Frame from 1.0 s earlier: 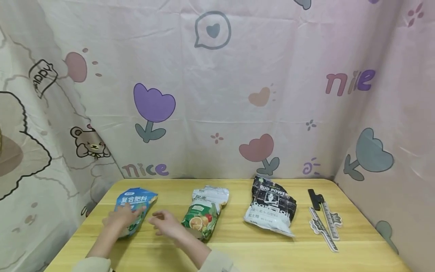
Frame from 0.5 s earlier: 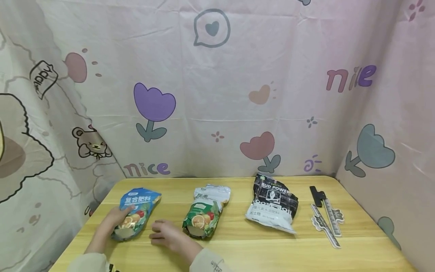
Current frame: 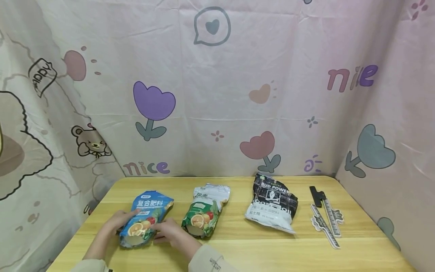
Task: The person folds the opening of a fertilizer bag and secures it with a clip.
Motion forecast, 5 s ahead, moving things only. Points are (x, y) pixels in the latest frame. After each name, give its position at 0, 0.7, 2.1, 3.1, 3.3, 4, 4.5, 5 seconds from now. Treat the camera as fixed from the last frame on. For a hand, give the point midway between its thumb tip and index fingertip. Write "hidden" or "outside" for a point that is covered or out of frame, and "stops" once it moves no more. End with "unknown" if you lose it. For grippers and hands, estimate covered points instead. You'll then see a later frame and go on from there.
blue fertilizer bag: (145, 218) (153, 211) (149, 215) (151, 216) (152, 220) (150, 223) stops
left hand: (128, 218) (133, 211) (124, 200) (139, 203) (141, 205) (147, 212) stops
right hand: (145, 229) (154, 220) (158, 204) (157, 205) (158, 205) (155, 211) stops

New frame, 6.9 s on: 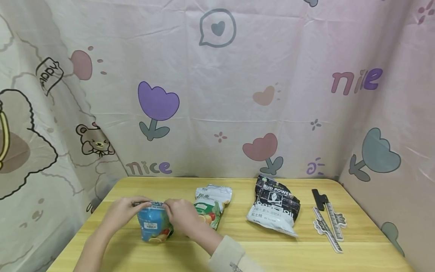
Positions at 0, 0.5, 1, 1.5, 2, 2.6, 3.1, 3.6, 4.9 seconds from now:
left hand: (145, 204) (140, 203) (152, 206) (150, 207) (143, 212) (141, 214) (143, 213) (144, 208) (144, 204)

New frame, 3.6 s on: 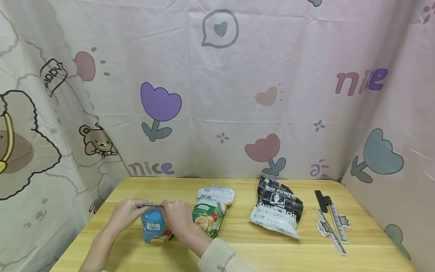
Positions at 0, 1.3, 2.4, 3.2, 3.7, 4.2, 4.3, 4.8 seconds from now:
left hand: (146, 209) (147, 205) (137, 202) (150, 212) (149, 213) (150, 210) (150, 209) (151, 205)
right hand: (155, 211) (157, 208) (166, 208) (154, 212) (156, 211) (154, 211) (155, 211) (159, 210)

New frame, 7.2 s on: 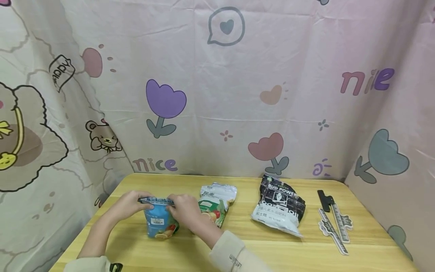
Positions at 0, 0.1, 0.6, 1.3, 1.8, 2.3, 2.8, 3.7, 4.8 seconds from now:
left hand: (150, 206) (150, 207) (151, 207) (154, 202) (153, 200) (143, 200) (138, 200) stops
right hand: (160, 205) (161, 206) (161, 206) (159, 203) (161, 202) (164, 203) (169, 203) (215, 183) (282, 198)

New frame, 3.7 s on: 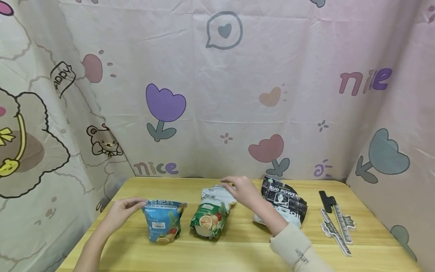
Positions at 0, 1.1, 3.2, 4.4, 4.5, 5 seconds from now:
white piano-key clip: (334, 232) hidden hidden (318, 222) stops
right hand: (216, 185) (283, 199) unknown

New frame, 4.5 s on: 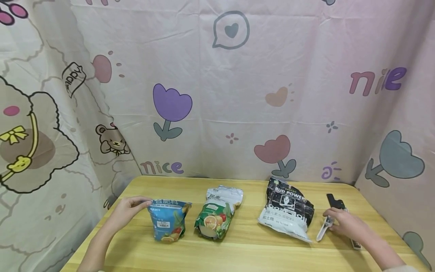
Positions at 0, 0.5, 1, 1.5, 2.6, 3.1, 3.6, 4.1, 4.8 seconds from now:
white piano-key clip: (326, 225) (327, 226) (326, 218) (306, 203) (261, 188) (243, 184) (222, 182) (194, 179) (174, 184)
right hand: (325, 226) (327, 223) (328, 218) (313, 206) (266, 189) (247, 186) (225, 184) (196, 181) (175, 184)

